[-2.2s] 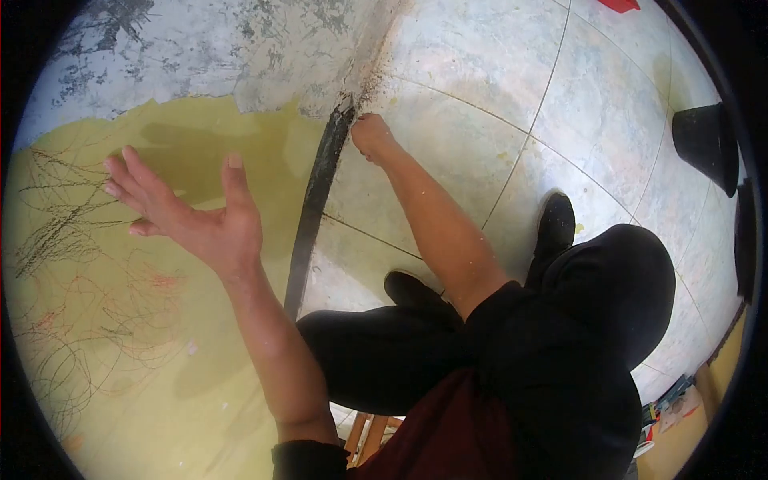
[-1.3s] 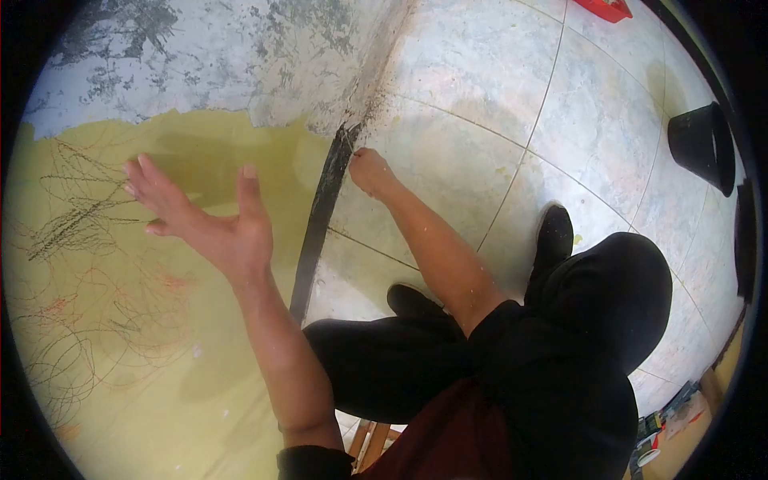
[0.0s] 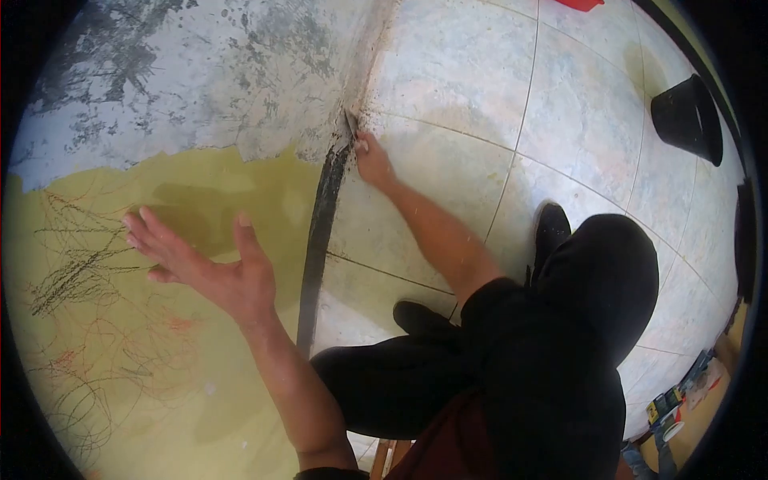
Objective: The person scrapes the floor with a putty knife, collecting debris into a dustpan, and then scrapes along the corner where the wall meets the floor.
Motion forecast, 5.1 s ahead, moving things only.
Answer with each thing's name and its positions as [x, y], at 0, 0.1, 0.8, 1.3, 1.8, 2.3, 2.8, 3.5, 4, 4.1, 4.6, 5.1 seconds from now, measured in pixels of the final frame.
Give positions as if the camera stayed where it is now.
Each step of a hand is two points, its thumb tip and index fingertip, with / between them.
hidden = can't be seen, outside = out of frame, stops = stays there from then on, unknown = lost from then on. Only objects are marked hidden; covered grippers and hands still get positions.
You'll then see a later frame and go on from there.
metal putty knife: [353, 126] [353, 129] [350, 134] [352, 117] [349, 125] [346, 140] [347, 141] [352, 126] [343, 144] [348, 131] [356, 103] [352, 112]
left hand: [239, 208]/[145, 208] [236, 217]/[146, 211] [237, 189]/[139, 191] [240, 179]/[140, 183] [238, 183]/[139, 184] [238, 174]/[141, 177] [234, 196]/[135, 192] [239, 219]/[135, 220] [238, 190]/[132, 196] unknown
right hand: [359, 143]/[360, 133] [362, 146]/[363, 136] [356, 154]/[356, 145] [358, 131]/[361, 127] [356, 143]/[358, 133] [353, 157]/[356, 148] [357, 158]/[357, 151] [360, 145]/[361, 138] [351, 161]/[352, 153] [355, 148]/[355, 141] [362, 119]/[366, 116] [361, 128]/[363, 123]

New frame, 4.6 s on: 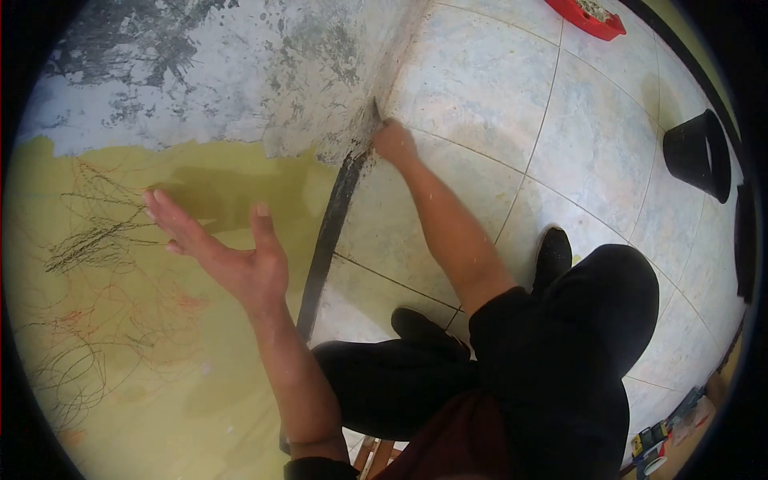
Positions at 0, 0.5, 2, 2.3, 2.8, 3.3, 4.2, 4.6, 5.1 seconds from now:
metal putty knife: [378, 113] [373, 120] [352, 169] [348, 177] outside [461, 39] [462, 104] [437, 107] [427, 112]
left hand: [262, 199]/[163, 189] [264, 201]/[163, 192] [264, 167]/[169, 162] [274, 166]/[179, 154] [378, 199]/[367, 155] [380, 223]/[376, 195] [391, 225]/[392, 185] [370, 222]/[370, 177] [364, 226]/[363, 179]
right hand: [382, 129]/[385, 126] [380, 137]/[382, 133] [354, 191]/[358, 174] [360, 196]/[361, 178] [468, 30]/[468, 19] [402, 76]/[404, 80] [480, 99]/[477, 93] [459, 104]/[457, 95] [445, 110]/[446, 100]

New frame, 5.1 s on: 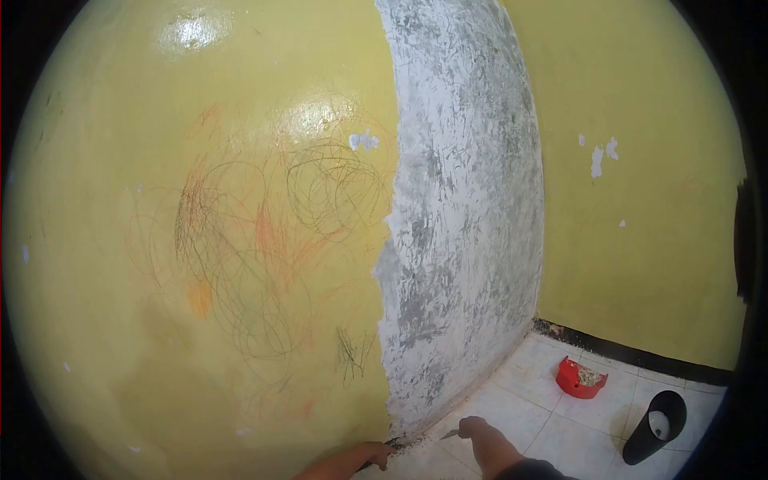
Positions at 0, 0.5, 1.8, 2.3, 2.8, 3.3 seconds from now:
metal putty knife: [452, 433] [458, 430] [538, 428] [656, 418] [643, 419] hidden
black plastic bucket: [655, 427] [655, 427] [655, 427] [655, 427] [647, 432] [619, 438]
left hand: [384, 469]/[398, 450] [382, 473]/[396, 454] [403, 477]/[417, 462] [405, 469]/[413, 453] [399, 465]/[402, 450] [413, 447]/[414, 431]
right hand: [462, 434]/[465, 431] [469, 429]/[470, 427] [544, 444]/[545, 439] [659, 424]/[664, 422] [639, 424]/[647, 421] [600, 451]/[605, 450]

